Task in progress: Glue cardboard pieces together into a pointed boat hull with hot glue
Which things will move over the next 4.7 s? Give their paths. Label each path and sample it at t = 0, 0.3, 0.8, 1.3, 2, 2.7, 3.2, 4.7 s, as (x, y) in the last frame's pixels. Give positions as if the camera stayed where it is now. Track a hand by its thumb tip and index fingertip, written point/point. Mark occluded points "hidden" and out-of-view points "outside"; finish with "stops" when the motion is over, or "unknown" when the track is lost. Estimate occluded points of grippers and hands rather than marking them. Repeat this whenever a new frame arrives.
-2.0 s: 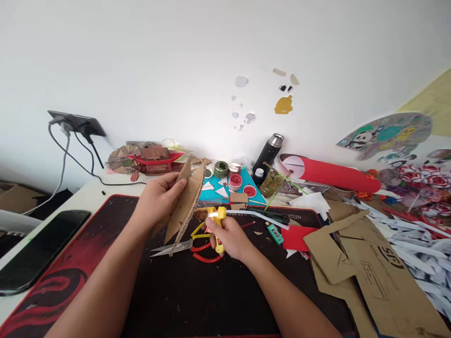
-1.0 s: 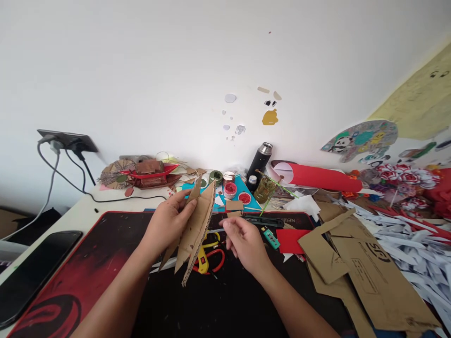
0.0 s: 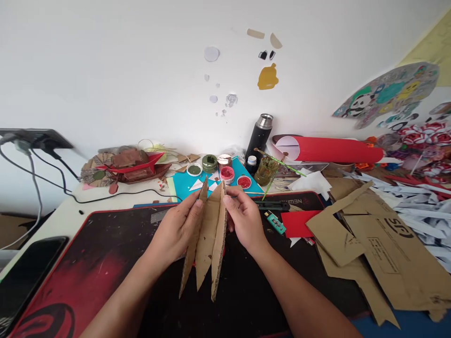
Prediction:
folded cardboard boat hull: (206, 237) (201, 237) (202, 241) (204, 243) (203, 247) stops
right hand: (223, 193)/(220, 194) (220, 196)/(220, 199) (219, 196)/(222, 203) (219, 196)/(221, 203) (216, 198)/(220, 205) stops

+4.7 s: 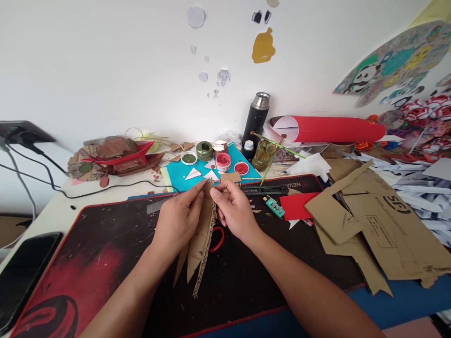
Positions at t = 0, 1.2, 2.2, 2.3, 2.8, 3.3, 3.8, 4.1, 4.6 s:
folded cardboard boat hull: (200, 237) (199, 239) (207, 240) (210, 242) (208, 245) (212, 251) (204, 238) (210, 241) (206, 232)
left hand: (200, 193)/(205, 181) (200, 194)/(209, 178) (203, 193)/(209, 179) (204, 192)/(209, 178) (201, 183)/(212, 178) (211, 188)/(224, 185) (198, 181)/(205, 183) (202, 181)/(209, 183) (184, 173)/(205, 174)
right hand: (209, 187)/(215, 195) (208, 189)/(214, 197) (210, 187)/(213, 197) (210, 187)/(214, 198) (208, 189)/(213, 200) (203, 192)/(201, 200) (208, 188)/(208, 201) (195, 205)/(198, 211) (211, 193)/(209, 205)

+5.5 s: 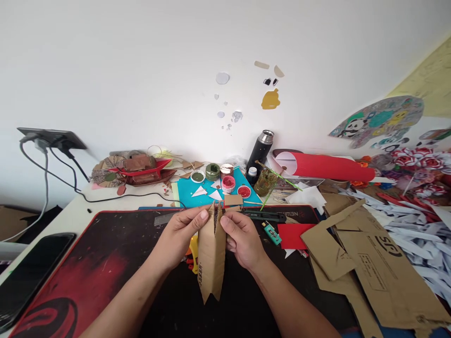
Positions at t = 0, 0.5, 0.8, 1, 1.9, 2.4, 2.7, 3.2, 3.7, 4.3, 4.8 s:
folded cardboard boat hull: (211, 252) (214, 254) (215, 251) (215, 251) (223, 253) stops
right hand: (222, 217)/(222, 231) (220, 218)/(222, 233) (221, 216)/(222, 232) (220, 217)/(221, 233) (220, 215)/(226, 235) (219, 216)/(223, 237) (217, 219)/(222, 241) (218, 219)/(221, 241) (217, 219)/(222, 241) (218, 219)/(223, 240) (222, 216)/(225, 236)

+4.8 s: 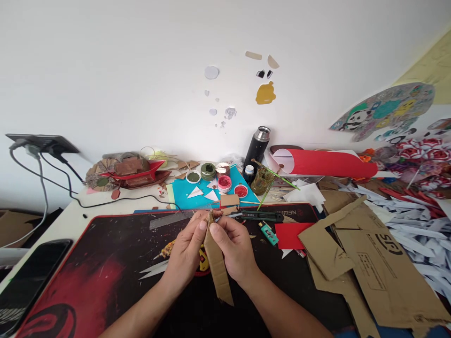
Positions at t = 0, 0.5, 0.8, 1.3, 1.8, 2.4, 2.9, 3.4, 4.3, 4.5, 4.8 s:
left hand: (207, 219)/(221, 214) (204, 222)/(219, 216) (202, 224)/(218, 218) (198, 227)/(214, 219) (197, 228)/(214, 222) stops
right hand: (212, 224)/(217, 242) (211, 226)/(217, 246) (210, 228)/(217, 249) (209, 232)/(217, 251) stops

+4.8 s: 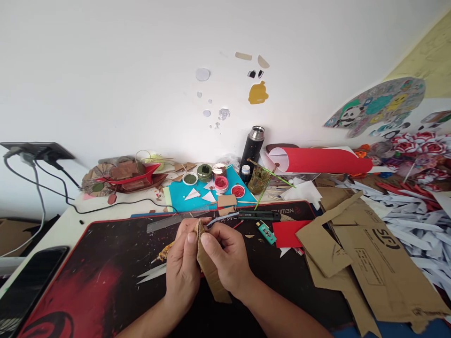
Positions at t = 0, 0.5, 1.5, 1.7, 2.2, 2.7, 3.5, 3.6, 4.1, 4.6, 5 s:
left hand: (192, 230)/(209, 224) (193, 230)/(210, 224) (199, 226)/(214, 223) (200, 227)/(215, 224) (202, 224)/(216, 222) (204, 225)/(218, 221) (206, 223)/(220, 221) (206, 223)/(220, 220) (206, 223)/(221, 218) (206, 226)/(222, 217) (207, 229)/(224, 218)
right hand: (202, 234)/(210, 253) (203, 233)/(212, 254) (206, 232)/(210, 250) (207, 230)/(210, 250) (209, 229)/(211, 248) (209, 228)/(210, 245) (209, 227)/(213, 245) (210, 227)/(214, 245) (209, 227)/(212, 244) (210, 227)/(214, 247) (210, 231)/(214, 249)

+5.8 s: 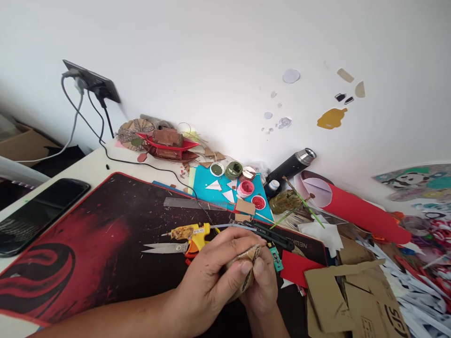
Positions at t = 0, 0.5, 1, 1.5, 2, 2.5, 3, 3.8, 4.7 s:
folded cardboard boat hull: (245, 269) (244, 271) (241, 275) (237, 267) (235, 268) (224, 259) (212, 274) (202, 284) (195, 289)
left hand: (251, 262)/(272, 242) (250, 260)/(270, 243) (248, 251)/(266, 236) (255, 262)/(260, 232) (253, 254)/(255, 226) (235, 233)/(242, 210) (239, 236)/(238, 199) (243, 249)/(245, 215) (230, 228)/(237, 260)
right hand: (255, 257)/(237, 269) (254, 256)/(236, 265) (253, 250)/(238, 261) (249, 245)/(239, 262) (250, 241)/(240, 259) (263, 234)/(240, 250) (268, 228)/(248, 228) (253, 227)/(244, 240) (250, 225)/(236, 225)

